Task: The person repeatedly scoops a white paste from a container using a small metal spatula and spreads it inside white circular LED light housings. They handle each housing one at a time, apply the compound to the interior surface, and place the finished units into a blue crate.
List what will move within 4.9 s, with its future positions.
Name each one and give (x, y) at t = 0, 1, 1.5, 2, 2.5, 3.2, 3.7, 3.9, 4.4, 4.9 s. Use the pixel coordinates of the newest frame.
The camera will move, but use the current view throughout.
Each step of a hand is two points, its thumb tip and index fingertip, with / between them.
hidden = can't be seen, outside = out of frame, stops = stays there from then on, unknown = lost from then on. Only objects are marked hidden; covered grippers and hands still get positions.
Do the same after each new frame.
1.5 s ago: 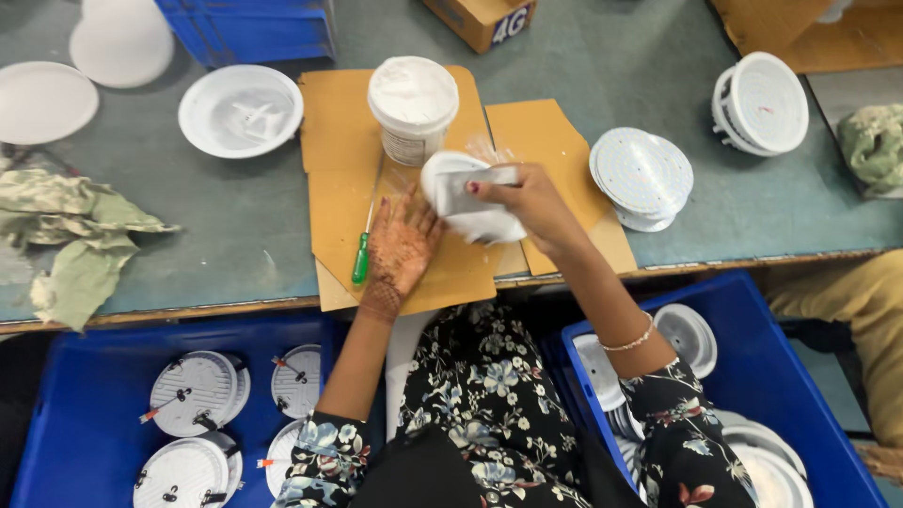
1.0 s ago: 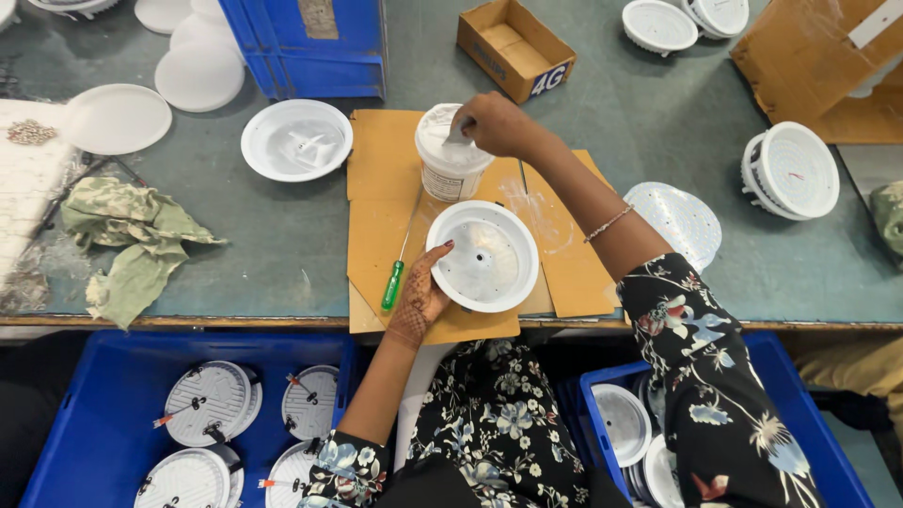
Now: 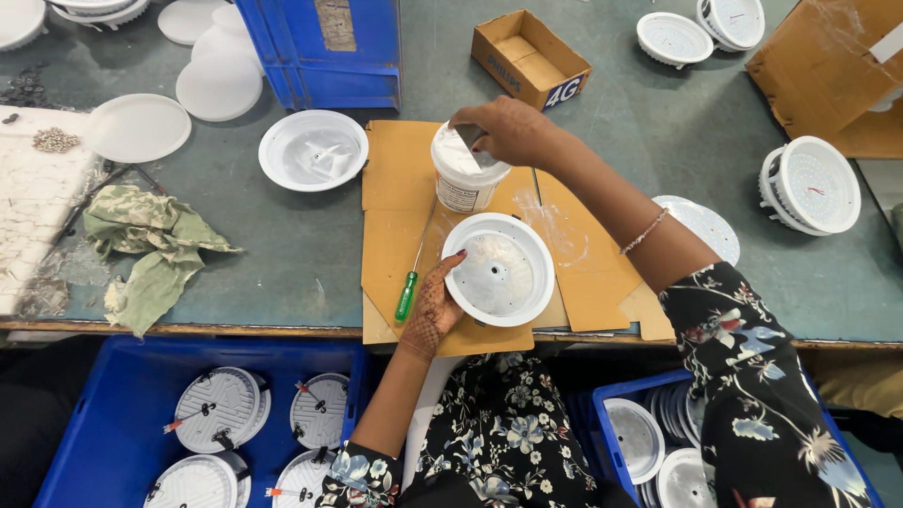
small metal spatula: (473, 143) (478, 262) (428, 294) (437, 243) (454, 173) (467, 189) (451, 186) (434, 189) (427, 179) (418, 166)
white round light housing: (497, 270) (459, 289) (423, 286) (408, 263) (447, 191) (462, 159) (446, 152) (437, 148) (421, 168) (414, 192)
left hand: (460, 257)/(468, 248) (412, 264)/(428, 255) (364, 259)/(398, 255) (365, 238)/(385, 219) (433, 154)/(449, 143) (448, 108)/(463, 115) (431, 110)/(442, 109) (426, 114)/(433, 103) (407, 132)/(414, 118) (391, 153)/(404, 144)
right hand: (477, 151)/(455, 127) (497, 281)/(480, 254) (445, 324)/(428, 300) (444, 244)/(450, 244) (449, 175)/(448, 159) (489, 202)/(469, 184) (456, 192)/(454, 178) (431, 192)/(429, 184) (437, 194)/(430, 174) (429, 175)/(415, 156)

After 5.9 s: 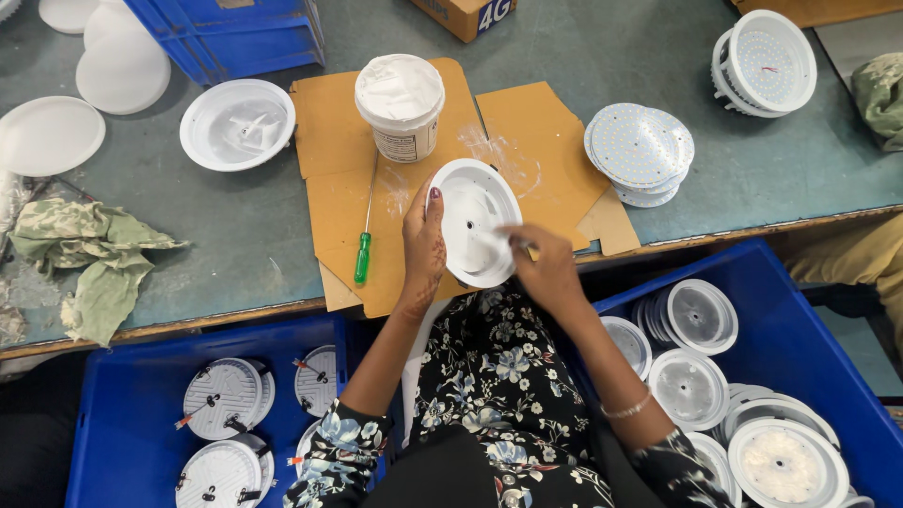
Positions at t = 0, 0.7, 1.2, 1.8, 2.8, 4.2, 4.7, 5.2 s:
small metal spatula: (499, 240) (522, 241) (475, 230) (466, 253) (484, 265) (487, 285) (698, 242) (782, 273)
white round light housing: (474, 223) (484, 251) (482, 250) (484, 237) (493, 242) (490, 247) stops
left hand: (435, 190)/(445, 175) (452, 235)/(452, 206) (443, 237)/(446, 208) (434, 216)/(448, 196) (441, 216)/(457, 200) (440, 221)/(455, 211) (576, 172)/(568, 142) (694, 204)/(660, 119)
right hand: (512, 247)/(501, 231) (520, 252)/(524, 244) (476, 238)/(483, 232) (479, 267)/(459, 243) (491, 279)/(480, 252) (498, 295)/(491, 268) (703, 255)/(706, 241) (788, 285)/(788, 272)

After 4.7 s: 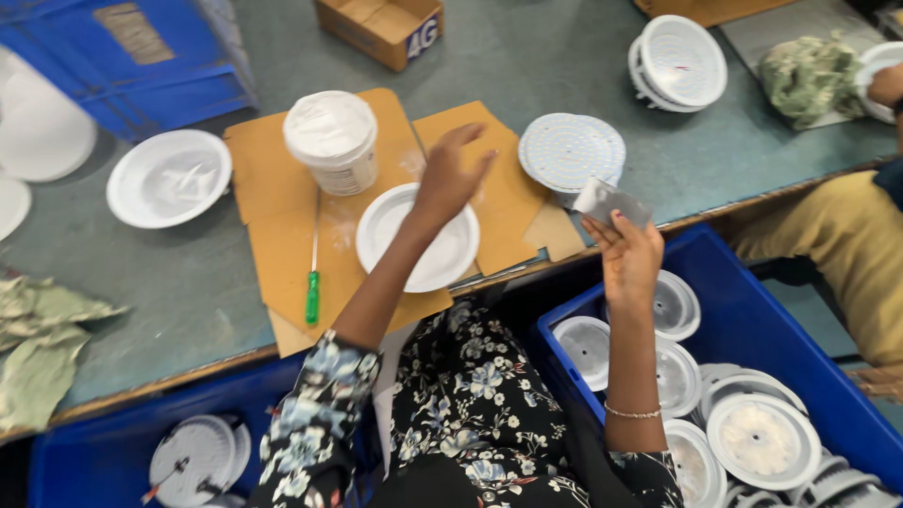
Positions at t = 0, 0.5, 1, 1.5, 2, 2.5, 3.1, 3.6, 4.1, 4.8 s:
small metal spatula: (611, 206) (690, 224) (616, 178) (329, 149) (303, 144) (319, 127) (362, 176) (374, 237) (434, 218) (451, 254)
round flat LED board: (569, 151) (569, 151) (433, 182) (332, 301) (329, 297) (337, 271) (350, 234) (370, 244) (401, 253) (424, 263)
left hand: (489, 155)/(478, 128) (611, 175)/(568, 100) (393, 176)/(443, 152) (264, 309)/(333, 258) (257, 309)/(329, 255) (268, 279)/(338, 232) (288, 245)/(344, 201) (319, 252)/(370, 209) (369, 258)/(399, 228) (410, 267)/(420, 223)
right hand: (617, 217)/(619, 205) (696, 235)/(695, 223) (618, 183)/(619, 171) (333, 149)/(323, 137) (309, 148)/(289, 126) (322, 132)/(319, 101) (380, 183)/(366, 168) (398, 271)/(371, 245) (443, 221)/(443, 226) (439, 261)/(436, 246)

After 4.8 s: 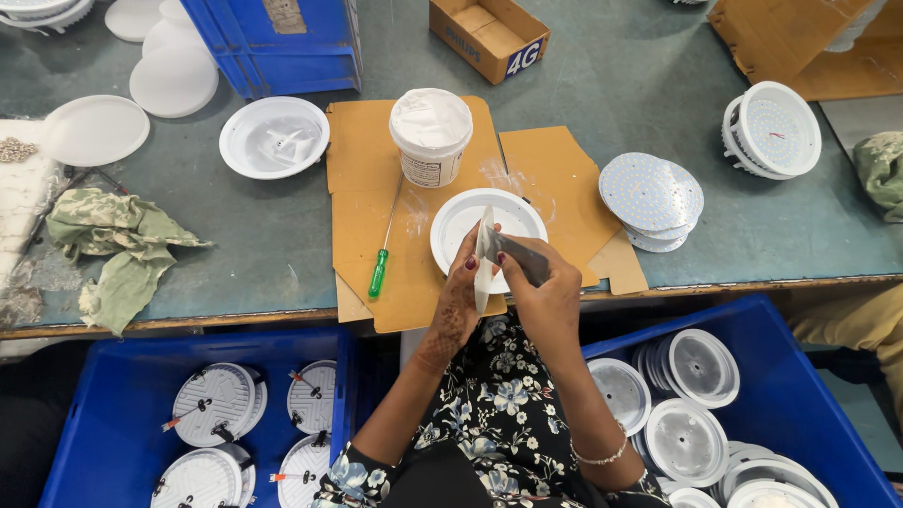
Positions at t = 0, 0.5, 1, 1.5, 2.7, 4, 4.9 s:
small metal spatula: (516, 255) (516, 239) (516, 239) (525, 276) (522, 287) (526, 278) (542, 231)
round flat LED board: (484, 260) (489, 260) (503, 261) (506, 259) (509, 249) (487, 240) (495, 245)
left hand: (473, 259)/(487, 219) (467, 242)/(499, 235) (473, 237)/(513, 236) (472, 225)/(516, 222) (467, 212)/(524, 213) (460, 235)/(480, 207) (472, 242)/(487, 209)
right hand: (503, 260)/(503, 244) (510, 250)/(506, 231) (531, 250)/(522, 230) (526, 275)/(515, 259) (521, 283)/(508, 267) (524, 279)/(521, 262) (533, 235)/(538, 225)

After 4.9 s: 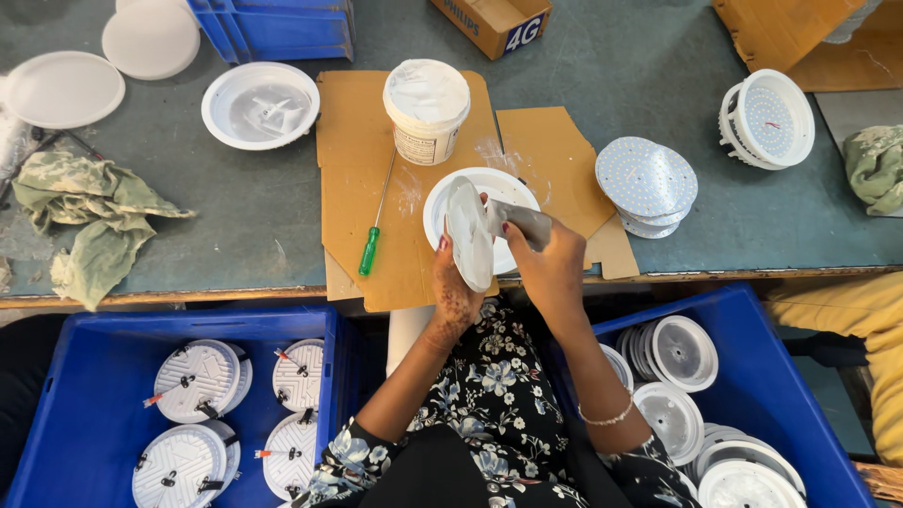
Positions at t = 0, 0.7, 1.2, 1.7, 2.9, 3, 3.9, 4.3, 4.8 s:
small metal spatula: (516, 222) (511, 221) (506, 220) (516, 244) (497, 281) (505, 296) (552, 278) (673, 252) (750, 305)
round flat LED board: (468, 234) (482, 254) (474, 248) (468, 243) (488, 244) (491, 242) (479, 230) (509, 223) (512, 230)
left hand: (444, 231)/(463, 196) (481, 272)/(479, 203) (453, 256)/(466, 215) (428, 230)/(473, 204) (445, 223)/(504, 212) (442, 221)/(505, 208) (421, 207)/(499, 191) (542, 251)/(515, 187) (477, 226)/(441, 208)
right hand: (507, 226)/(513, 215) (497, 223)/(505, 222) (495, 222)/(501, 217) (514, 250)/(512, 235) (504, 283)/(488, 261) (510, 293)/(494, 275) (559, 276)/(546, 263) (668, 252)/(679, 235) (740, 302)/(754, 290)

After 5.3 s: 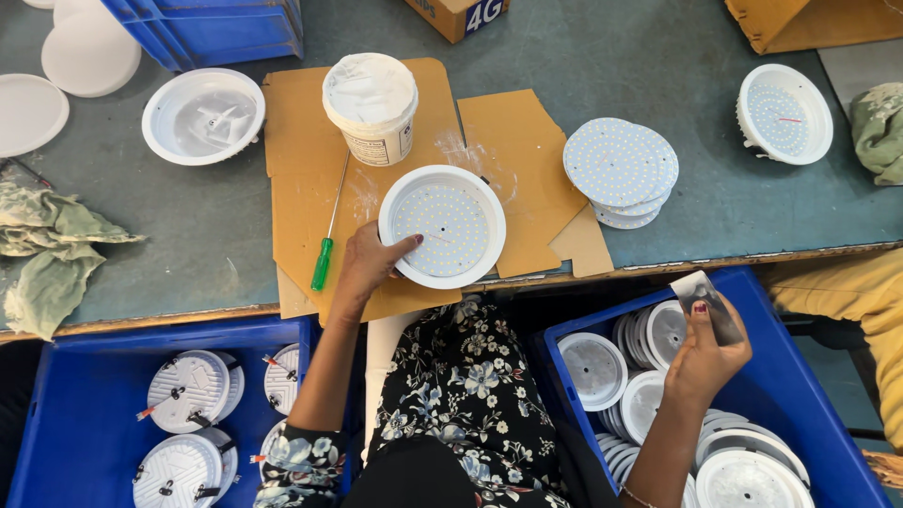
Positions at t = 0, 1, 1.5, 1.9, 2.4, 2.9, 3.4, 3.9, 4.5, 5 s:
small metal spatula: (704, 306) (758, 367) outside outside outside outside outside (469, 206) (380, 96) (346, 106)
white round light housing: (442, 227) outside stops
round flat LED board: (442, 230) outside stops
white round light housing: hidden hidden outside outside outside outside outside (414, 223) (403, 221) (412, 216)
left hand: (416, 241)/(404, 238) (647, 2)/outside (438, 252)/(443, 243) (334, 237)/(347, 230) (350, 261)/(357, 256) (356, 260)/(363, 254) (339, 255)/(347, 247) (335, 201)/(410, 209) (360, 231)/(385, 203) (372, 221)/(391, 200)
right hand: (698, 305)/(710, 292) (753, 369)/(762, 357) outside outside outside outside outside (456, 216)/(453, 202) (379, 107)/(373, 91) (348, 118)/(332, 110)

